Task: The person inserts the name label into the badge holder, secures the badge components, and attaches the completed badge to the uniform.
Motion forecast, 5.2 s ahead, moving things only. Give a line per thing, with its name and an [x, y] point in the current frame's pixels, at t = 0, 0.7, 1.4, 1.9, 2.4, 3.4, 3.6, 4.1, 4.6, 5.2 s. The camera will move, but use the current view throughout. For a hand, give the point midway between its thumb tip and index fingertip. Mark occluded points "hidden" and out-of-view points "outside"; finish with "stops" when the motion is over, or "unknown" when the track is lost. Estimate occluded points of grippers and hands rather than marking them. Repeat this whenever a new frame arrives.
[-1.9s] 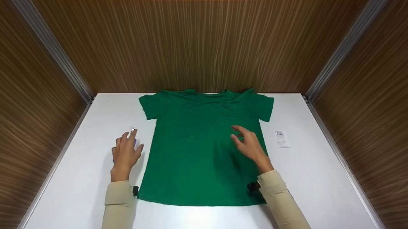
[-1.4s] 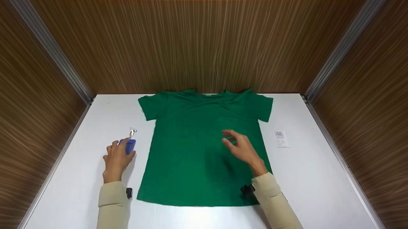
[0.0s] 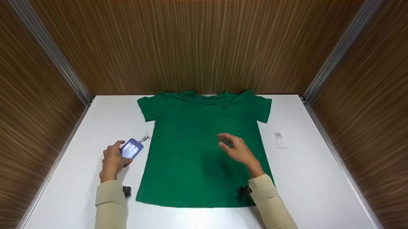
blue plastic badge holder: [131, 150] [134, 147] [161, 148] [177, 149] [185, 152] [192, 154] stops
metal badge clip with clear strap: [145, 138] [150, 135] [181, 139] [197, 143] [205, 147] [212, 152] stops
left hand: [132, 150] [134, 140] [162, 140] [178, 142] [188, 144] [195, 146] stops
right hand: [220, 138] [223, 136] [223, 135] [222, 137] [219, 139] [217, 147] [217, 149] [219, 151] [217, 150] [220, 151]

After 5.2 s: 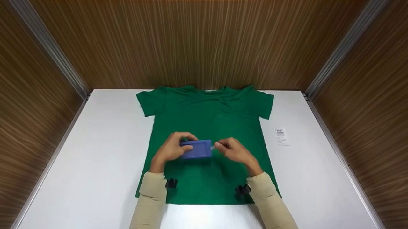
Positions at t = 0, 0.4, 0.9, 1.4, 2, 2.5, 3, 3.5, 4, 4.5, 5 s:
blue plastic badge holder: [196, 149] [198, 146] [198, 146] [205, 149] [207, 151] [209, 149] [208, 148] [208, 147] hidden hidden hidden
left hand: [199, 143] [198, 145] [198, 145] [202, 145] [213, 142] stops

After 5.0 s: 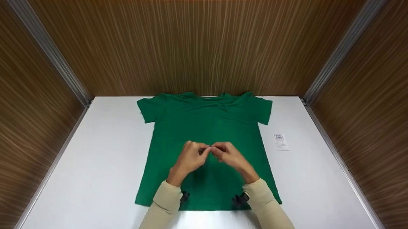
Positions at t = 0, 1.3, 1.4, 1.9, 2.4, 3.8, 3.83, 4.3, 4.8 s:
left hand: [215, 148] [214, 148] [213, 148] [213, 148] [212, 148] [209, 141] [208, 141] [208, 141] [211, 138]

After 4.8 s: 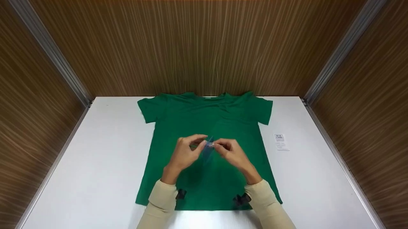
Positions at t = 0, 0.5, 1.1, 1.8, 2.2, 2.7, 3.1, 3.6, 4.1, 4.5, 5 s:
blue plastic badge holder: [208, 151] [210, 150] [210, 150] [210, 147] [209, 143] [206, 142] [205, 143] stops
metal badge clip with clear strap: [211, 144] [213, 143] [215, 143] [219, 140] [223, 138] stops
left hand: [211, 138] [213, 140] [218, 148] [217, 145] [215, 144] [212, 144] [211, 144] [211, 144] stops
right hand: [216, 144] [218, 143] [220, 143] [225, 140] [227, 138] stops

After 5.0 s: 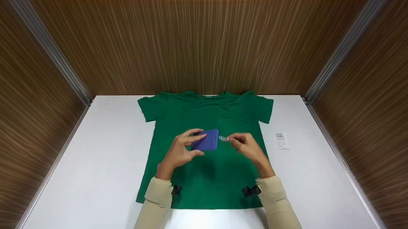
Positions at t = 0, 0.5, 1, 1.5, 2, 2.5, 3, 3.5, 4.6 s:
metal badge clip with clear strap: [225, 139] [225, 139] [226, 139] [228, 138] [229, 135] [231, 134] [233, 134] [234, 133] hidden
right hand: [230, 139] [230, 139] [232, 138] [233, 137] [234, 135] [237, 132] [240, 132] [241, 131] [232, 133]

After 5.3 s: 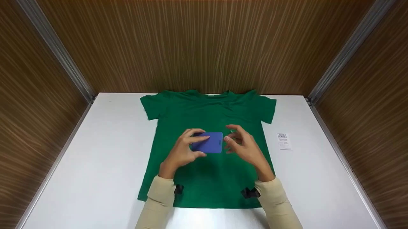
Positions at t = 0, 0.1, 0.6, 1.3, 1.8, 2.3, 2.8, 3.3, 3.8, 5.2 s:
blue plastic badge holder: [207, 142] [207, 143] [211, 145] [212, 147] stops
right hand: [228, 131] [226, 131] [222, 135] [223, 137] [221, 139] [222, 140] [222, 141] [222, 141] [224, 140] [226, 140]

